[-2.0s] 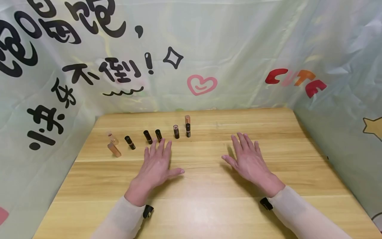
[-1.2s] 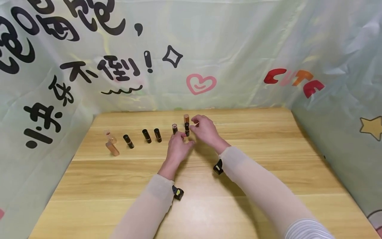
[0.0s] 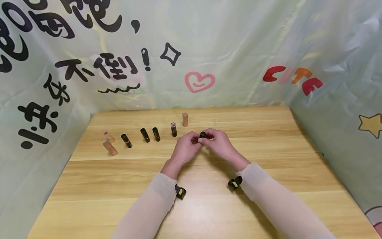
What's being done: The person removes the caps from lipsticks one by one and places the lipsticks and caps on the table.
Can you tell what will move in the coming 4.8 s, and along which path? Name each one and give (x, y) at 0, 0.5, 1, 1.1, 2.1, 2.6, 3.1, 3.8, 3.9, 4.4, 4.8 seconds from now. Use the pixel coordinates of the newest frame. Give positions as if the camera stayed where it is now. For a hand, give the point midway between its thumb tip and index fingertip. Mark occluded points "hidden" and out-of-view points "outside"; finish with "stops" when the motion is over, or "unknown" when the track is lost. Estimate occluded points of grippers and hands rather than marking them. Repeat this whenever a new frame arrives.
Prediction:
pink lipstick with black base: (200, 140) (200, 141) hidden hidden (204, 139) (211, 127) (216, 126) (222, 125) stops
short black lipstick cap: (203, 135) (204, 135) (205, 134) (205, 134) (209, 132) (230, 121) (230, 127) (229, 127) stops
left hand: (205, 141) (208, 142) (209, 143) (209, 143) (212, 142) (217, 129) (222, 129) (226, 128) (226, 128) (220, 128) (206, 135)
right hand: (203, 138) (203, 138) (204, 137) (204, 136) (208, 134) (232, 121) (232, 128) (231, 128) (232, 128) (233, 126) (231, 119)

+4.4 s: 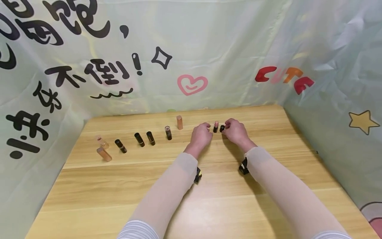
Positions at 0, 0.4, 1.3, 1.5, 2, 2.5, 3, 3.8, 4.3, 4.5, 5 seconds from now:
red lipstick with black base: (169, 135) (169, 135) (169, 135) (168, 136) (176, 135) (184, 139) (187, 139) (187, 140) (199, 134) (206, 133) (216, 134)
clear lipstick cap: (168, 129) (168, 129) (168, 129) (167, 129) (179, 126) (188, 131) (190, 131) (193, 128) (219, 129) (226, 130) (226, 134)
left hand: (214, 130) (200, 137) (171, 139) (170, 139) (180, 134) (192, 140) (194, 142) (192, 143) (204, 136) (212, 135) (222, 138)
right hand: (227, 127) (224, 121) (171, 128) (169, 128) (181, 126) (187, 134) (189, 133) (193, 130) (220, 129) (227, 131) (228, 135)

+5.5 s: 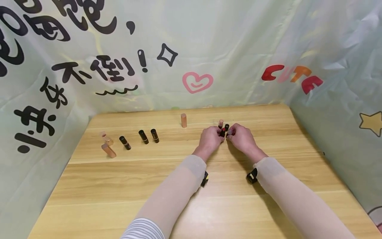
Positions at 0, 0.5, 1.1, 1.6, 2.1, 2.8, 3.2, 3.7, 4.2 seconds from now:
gold and black lipstick tube: (156, 139) (156, 139) (156, 139) (156, 139) (156, 139) (156, 139) (156, 140) (165, 139) (179, 138)
black lipstick cap: (154, 133) (154, 133) (154, 133) (154, 133) (154, 133) (154, 133) (154, 132) (165, 130) (183, 132)
left hand: (227, 136) (226, 136) (211, 139) (179, 142) (154, 140) (154, 142) (155, 141) (169, 138) (184, 139)
right hand: (233, 135) (233, 135) (235, 128) (206, 132) (174, 132) (155, 131) (155, 132) (166, 132) (182, 135)

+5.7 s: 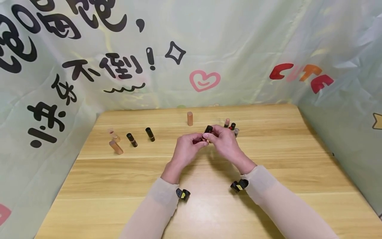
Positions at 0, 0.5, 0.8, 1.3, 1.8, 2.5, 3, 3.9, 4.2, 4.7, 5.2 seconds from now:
gold and black lipstick tube: (205, 139) (206, 140) (213, 141) (226, 138) (231, 140) stops
black lipstick cap: (209, 129) (213, 130) (223, 129) (240, 137) (240, 140) stops
left hand: (211, 140) (212, 142) (217, 146) (231, 143) (235, 146) (236, 145) (236, 145) (214, 139) (206, 136) (184, 140) (156, 136)
right hand: (207, 135) (212, 134) (223, 131) (242, 140) (243, 143) (243, 143) (243, 144) (243, 128) (225, 125) (201, 132) (181, 133)

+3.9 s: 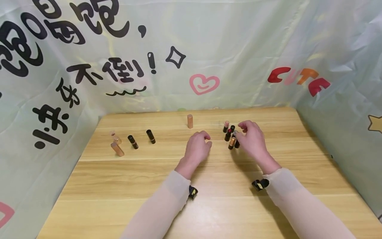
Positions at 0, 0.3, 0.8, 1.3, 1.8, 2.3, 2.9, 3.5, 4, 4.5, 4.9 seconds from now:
gold and black lipstick tube: (152, 141) (152, 141) (152, 141) (152, 141) (152, 141) (151, 139) (175, 139) (188, 141) (196, 144) (203, 146) (203, 145)
black lipstick cap: (149, 133) (149, 133) (149, 133) (149, 133) (149, 133) (149, 133) (180, 130) (189, 132) (197, 136) (206, 135) (206, 133)
left hand: (214, 141) (205, 137) (184, 142) (157, 137) (152, 137) (154, 137) (181, 139) (194, 143) (203, 146) (208, 149) (208, 148)
right hand: (242, 130) (224, 127) (200, 133) (181, 135) (169, 137) (170, 136) (175, 131) (188, 133) (197, 140) (205, 140) (206, 136)

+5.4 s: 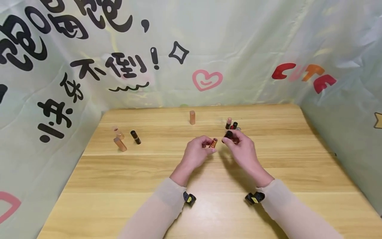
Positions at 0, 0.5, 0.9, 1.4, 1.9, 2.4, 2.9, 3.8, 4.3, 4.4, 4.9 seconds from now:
gold and black lipstick tube: (214, 143) (229, 147) (235, 147) stops
black lipstick cap: (229, 135) (244, 144) (246, 146) stops
left hand: (218, 147) (235, 150) (240, 153) (241, 152) (240, 152) (240, 152) (231, 150) (195, 133) (173, 136) (170, 135) (144, 133)
right hand: (228, 135) (247, 146) (247, 148) (248, 149) (248, 148) (248, 149) (251, 144) (212, 122) (196, 129) (194, 129) (182, 131)

